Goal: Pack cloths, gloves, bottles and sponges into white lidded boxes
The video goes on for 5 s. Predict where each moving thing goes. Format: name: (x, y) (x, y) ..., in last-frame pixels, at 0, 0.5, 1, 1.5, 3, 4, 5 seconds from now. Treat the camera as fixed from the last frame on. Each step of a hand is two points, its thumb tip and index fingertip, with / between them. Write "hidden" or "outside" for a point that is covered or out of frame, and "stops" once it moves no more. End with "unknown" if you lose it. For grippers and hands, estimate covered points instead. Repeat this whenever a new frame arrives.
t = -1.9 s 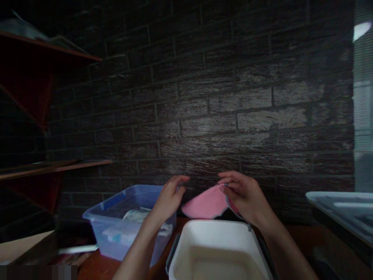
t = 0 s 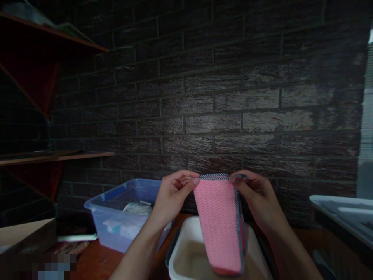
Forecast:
pink cloth with checkered trim: (220, 224) (216, 222) (212, 221) (203, 223) (216, 223) (203, 224) (215, 228)
left hand: (200, 181)/(200, 179) (197, 179)/(195, 178) (198, 179)/(196, 179) (196, 179)/(195, 177) (198, 178)/(198, 184) (196, 177)/(197, 180) (215, 192)/(215, 188)
right hand: (231, 178)/(230, 185) (231, 179)/(227, 177) (230, 177)/(228, 180) (225, 181)/(225, 189) (227, 179)/(224, 180) (221, 193)/(217, 185) (223, 190)/(226, 205)

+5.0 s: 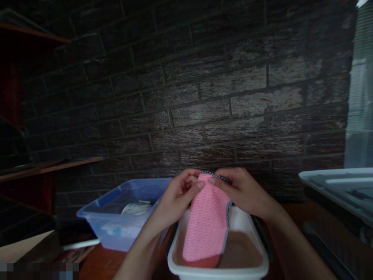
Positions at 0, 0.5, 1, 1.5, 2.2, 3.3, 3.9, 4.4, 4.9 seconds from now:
pink cloth with checkered trim: (207, 219) (210, 223) (213, 192) (212, 181) (204, 177) (211, 176) (210, 179) (209, 179) (200, 181)
left hand: (204, 184)/(205, 179) (212, 193)/(210, 195) (207, 189)/(204, 196) (188, 180)/(190, 183) (165, 165)/(167, 175) (173, 166)/(176, 175) (171, 165)/(177, 176) (170, 165)/(174, 178) (166, 168)/(163, 182)
right hand: (212, 181)/(217, 194) (215, 177)/(223, 192) (237, 155)/(242, 171) (246, 153)/(248, 166) (241, 157)/(239, 164) (247, 155)/(245, 168) (243, 158)/(244, 172) (242, 159)/(242, 171) (232, 163)/(235, 175)

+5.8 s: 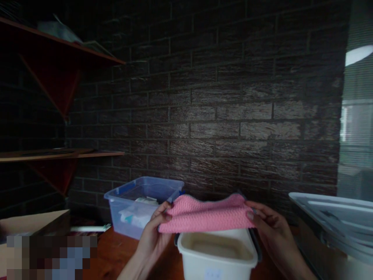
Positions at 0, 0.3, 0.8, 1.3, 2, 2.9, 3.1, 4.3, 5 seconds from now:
pink cloth with checkered trim: (208, 215) (215, 227) (217, 231) (206, 237) (214, 228) (209, 228) (207, 222) (202, 212) (207, 215)
left hand: (172, 219)/(170, 209) (181, 214)/(180, 206) (186, 214)/(189, 206) (193, 213)/(195, 209) (206, 207)/(213, 200) (211, 202)/(214, 203) (203, 190)/(205, 189) (182, 185)/(179, 183) (187, 190)/(186, 182)
right hand: (249, 213)/(244, 202) (259, 228)/(255, 219) (255, 232)/(248, 217) (250, 232)/(246, 227) unknown

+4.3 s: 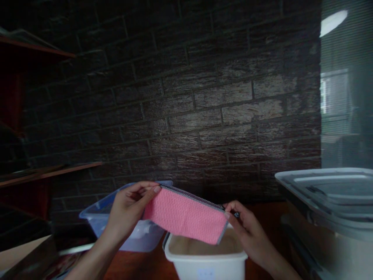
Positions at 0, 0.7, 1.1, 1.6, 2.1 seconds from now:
pink cloth with checkered trim: (186, 215) (192, 217) (196, 218) (208, 224) (209, 237)
left hand: (160, 189)/(158, 187) (166, 194)/(166, 184) (166, 196)/(167, 200) (183, 202)/(181, 208) (195, 217)/(194, 219)
right hand: (228, 212)/(227, 219) (234, 207)/(231, 204) (233, 209)/(231, 207) (231, 195)/(230, 197) (223, 211)/(221, 214)

